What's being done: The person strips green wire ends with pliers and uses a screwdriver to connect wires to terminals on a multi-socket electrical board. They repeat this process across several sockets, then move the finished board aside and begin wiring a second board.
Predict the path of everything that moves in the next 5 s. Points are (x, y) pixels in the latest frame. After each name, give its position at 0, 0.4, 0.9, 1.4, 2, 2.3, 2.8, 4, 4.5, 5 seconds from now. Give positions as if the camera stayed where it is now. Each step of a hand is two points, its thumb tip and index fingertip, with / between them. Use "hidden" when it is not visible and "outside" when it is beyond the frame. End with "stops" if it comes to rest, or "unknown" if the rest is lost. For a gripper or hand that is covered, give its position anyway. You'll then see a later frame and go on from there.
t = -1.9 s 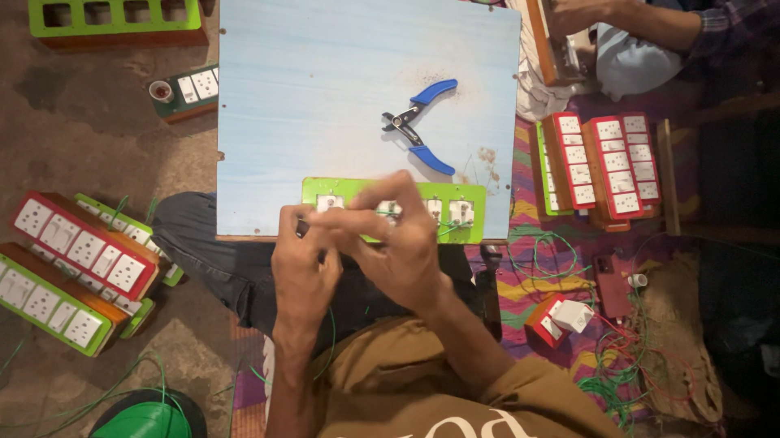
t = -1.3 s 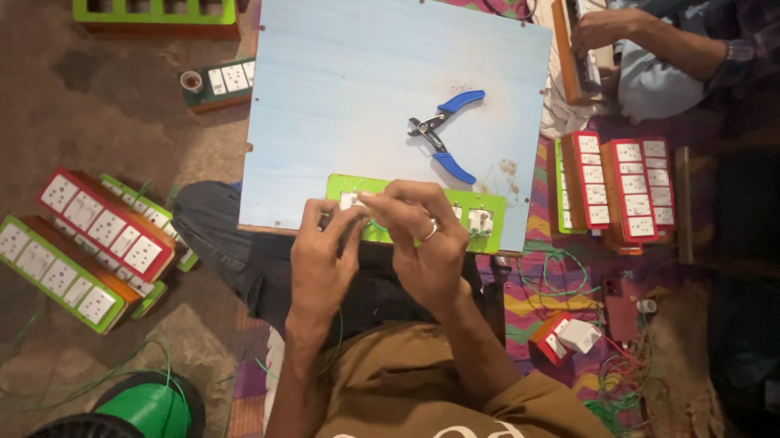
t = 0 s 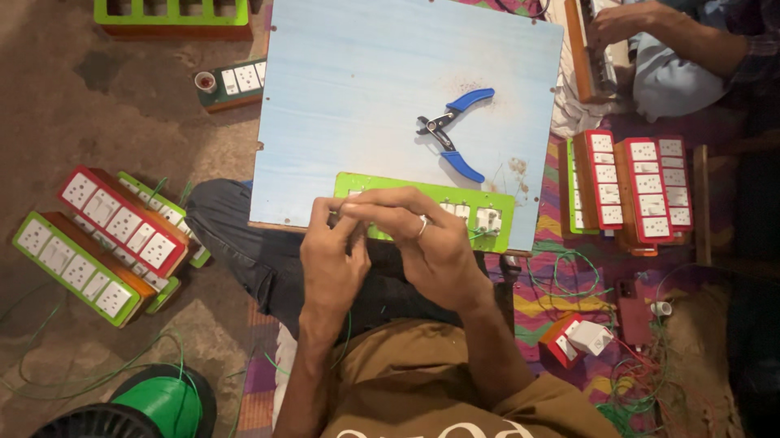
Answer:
blue-handled wire stripper pliers: (450, 130) (450, 130) (450, 130) (450, 130) (450, 130) (450, 130) (450, 130) (448, 142) (542, 155) (495, 292)
amber-handled screwdriver: (349, 209) (357, 216) hidden hidden hidden (381, 224) (384, 220) (403, 158) (392, 178) (392, 178)
long green wire: (349, 322) (321, 340) (278, 367) (280, 368) (278, 367) (305, 344) (348, 307) (342, 331) (340, 347) (346, 344)
left hand: (362, 224)/(364, 205) (369, 226)/(368, 207) (391, 211)/(358, 201) (379, 219)/(356, 195) (392, 219)/(362, 205) (378, 221)/(374, 211) (368, 218)/(382, 200) (437, 264)/(444, 229) (444, 260)/(449, 234) (471, 273)/(471, 252)
right hand: (377, 225)/(356, 210) (390, 227)/(369, 220) (390, 216)/(366, 199) (390, 216)/(369, 200) (378, 220)/(359, 202) (385, 217)/(377, 206) (395, 228)/(415, 210) (463, 123)/(444, 105) (563, 155)/(537, 140) (472, 292)/(475, 272)

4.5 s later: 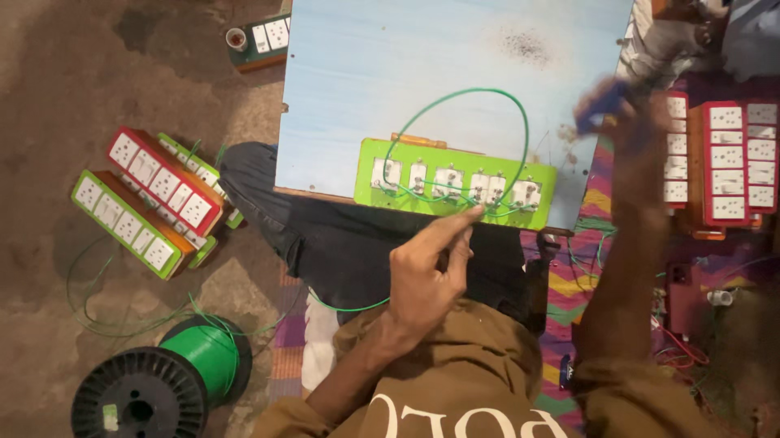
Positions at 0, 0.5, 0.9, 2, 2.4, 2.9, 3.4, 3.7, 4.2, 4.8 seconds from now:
blue-handled wire stripper pliers: (600, 109) (524, 269) (543, 289) (549, 189) (449, 109) stops
amber-handled screwdriver: (412, 140) (412, 140) (412, 140) (412, 140) (424, 139) (496, 156) stops
long green wire: (360, 307) (364, 305) (336, 277) stops
short green wire loop: hidden hidden (403, 117) (361, 104) (354, 137) (388, 118) (375, 117) (377, 110) (384, 123) (356, 125)
left hand: (467, 231)/(475, 202) (494, 250)/(497, 226) (504, 213)/(503, 201) (477, 231)/(435, 229) (455, 208)/(462, 189) (466, 201)/(462, 196) (469, 198)/(461, 190) (470, 191)/(466, 187) (467, 176)/(462, 177) (447, 193)/(458, 179)
right hand: (627, 110)/(597, 90) (497, 265)/(503, 244) (518, 273)/(529, 273) (508, 186)/(535, 157) (435, 133)/(421, 126) (501, 153)/(496, 146) (497, 150)/(492, 144) (495, 151)/(492, 143) stops

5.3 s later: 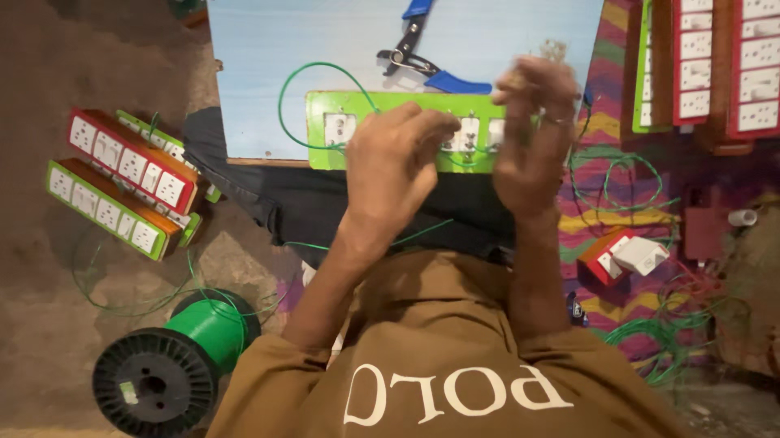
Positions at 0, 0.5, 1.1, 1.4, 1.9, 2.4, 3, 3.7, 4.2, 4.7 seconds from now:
green socket panel: (408, 131) (408, 131) (408, 131) (408, 131) (408, 131) (408, 131) (356, 259) (436, 306) (361, 330) (619, 72)
amber-handled screwdriver: (502, 92) (464, 131) (464, 142) (460, 140) (486, 134) (501, 75) (368, 87) stops
short green wire loop: (314, 63) (324, 59) (325, 57) (333, 71) (338, 51) (334, 39) (400, 341) (436, 332) (350, 375) (451, 17)
left hand: (436, 140)/(452, 127) (457, 145)/(450, 131) (457, 145)/(446, 130) (464, 140)/(446, 115) (468, 138)/(485, 114) (456, 169)/(457, 143) (377, 282)/(409, 208) (348, 271)/(482, 273) (266, 328)/(439, 253) (339, 201)/(374, 131)
right hand: (508, 93)/(522, 70) (497, 137)/(520, 121) (501, 131)/(501, 106) (494, 145)/(495, 108) (494, 131)/(514, 109) (512, 86)/(556, 70) (493, 273)/(471, 304) (529, 245)/(538, 224) (517, 237)/(556, 195) (518, 214)/(604, 155)

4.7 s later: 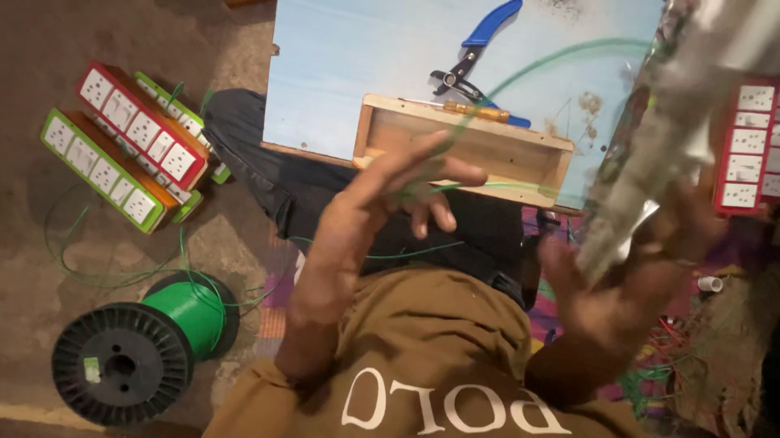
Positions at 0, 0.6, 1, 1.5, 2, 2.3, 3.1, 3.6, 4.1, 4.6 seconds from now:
green socket panel: (664, 134) (528, 128) (514, 119) (467, 138) (440, 164) (406, 213) (56, 170) (97, 179) (114, 139) (133, 135)
open wooden box: (466, 151) (466, 151) (466, 151) (466, 151) (389, 152) (362, 205) (72, 154) (103, 176) hidden hidden
red socket board: (748, 146) (748, 146) (748, 146) (748, 146) (748, 146) (748, 146) (748, 146) (748, 146) (748, 146) (770, 166)
short green wire loop: (536, 61) (471, 139) (468, 142) (453, 203) (432, 214) (413, 262) hidden hidden hidden hidden
green socket board with wooden base: (102, 169) (102, 169) (102, 169) (102, 169) (102, 169) (102, 169) (86, 134) (116, 149) (128, 107) (150, 107)
red socket board with wooden base: (138, 125) (138, 125) (138, 125) (138, 125) (138, 125) (138, 125) (131, 112) (143, 123) (139, 65) (172, 81)
left hand: (401, 209)/(438, 149) (464, 152)/(458, 146) (465, 155)/(459, 149) (468, 213)/(452, 213) (415, 260)/(408, 243) (390, 200)/(398, 157) (162, 152)/(89, 158) (138, 161)/(87, 197) (149, 130)/(106, 160) (245, 176)/(130, 146)
right hand: (547, 246)/(636, 204) (500, 197)/(571, 157) (499, 193)/(561, 153) (485, 203)/(517, 133) (485, 196)/(500, 144) (488, 213)/(505, 176) (581, 173)/(582, 160) (635, 192)/(644, 186) (611, 192)/(622, 182) (706, 176)/(763, 160)

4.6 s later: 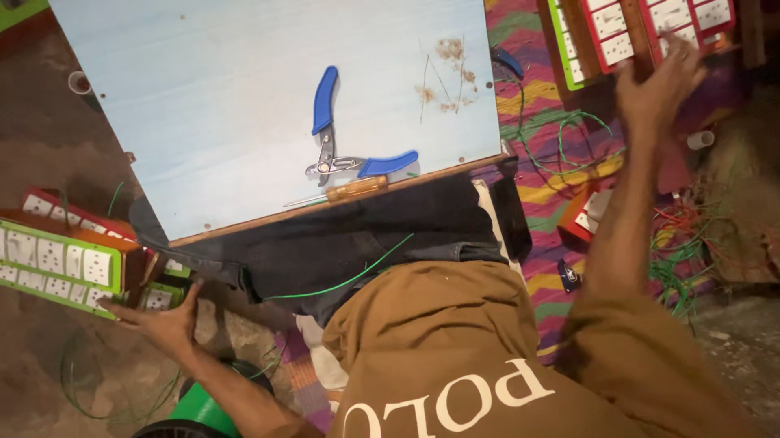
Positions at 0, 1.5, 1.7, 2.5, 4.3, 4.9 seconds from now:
green socket panel: (55, 287) outside stops
blue-handled wire stripper pliers: (340, 148) hidden (255, 89) (255, 89) (395, 7) (370, 249)
amber-handled screwdriver: (344, 191) hidden hidden (296, 138) stops
red socket board: (672, 22) (385, 199) (312, 114) (327, 178) (321, 176) (321, 176)
long green wire: (347, 280) (347, 280) (347, 280) (347, 280) (327, 280) (302, 251)
green socket board with wooden base: (58, 255) outside stops
red socket board with wooden base: (73, 219) (42, 182) stops
right hand: (622, 58)/(668, 15) (450, 217)/(441, 147) (370, 150)/(376, 95) (583, 131)/(587, 142) outside (399, 241)/(381, 189)

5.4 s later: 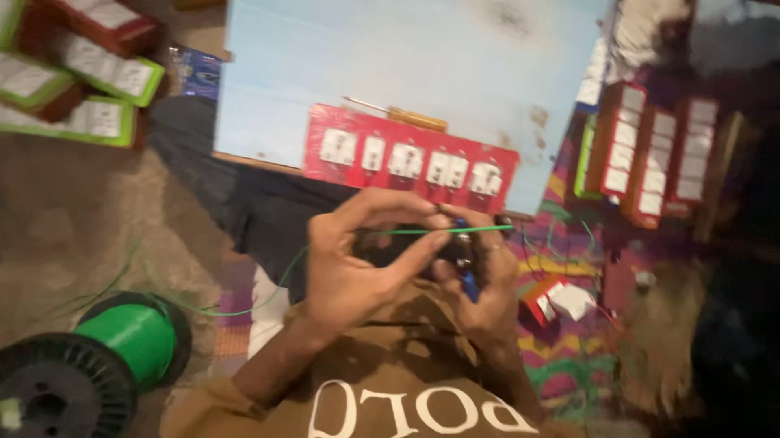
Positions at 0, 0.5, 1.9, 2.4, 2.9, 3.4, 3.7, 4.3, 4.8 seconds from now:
blue-handled wire stripper pliers: (464, 258) (461, 267) (478, 79) (478, 79) (478, 79) (478, 79) (478, 79) (478, 79) hidden
long green wire: (414, 231) (418, 260) (291, 260) (429, 221) (434, 208) (435, 239) (441, 239) (434, 220) (444, 229)
left hand: (445, 231)/(433, 198) (435, 275)/(414, 260) (395, 180)/(406, 199) (401, 232)/(418, 204) (414, 222)/(429, 205) (428, 246)/(424, 242) (418, 250)/(436, 229) (420, 222)/(420, 210) (423, 239)/(435, 223)
right hand: (442, 257)/(452, 207) (425, 283)/(436, 245) (426, 202)/(444, 166) (456, 182)/(473, 203) (574, 227)/(543, 243) (475, 233)/(480, 224) (480, 226)/(484, 224) (497, 217)/(495, 240) (487, 231)/(488, 233)

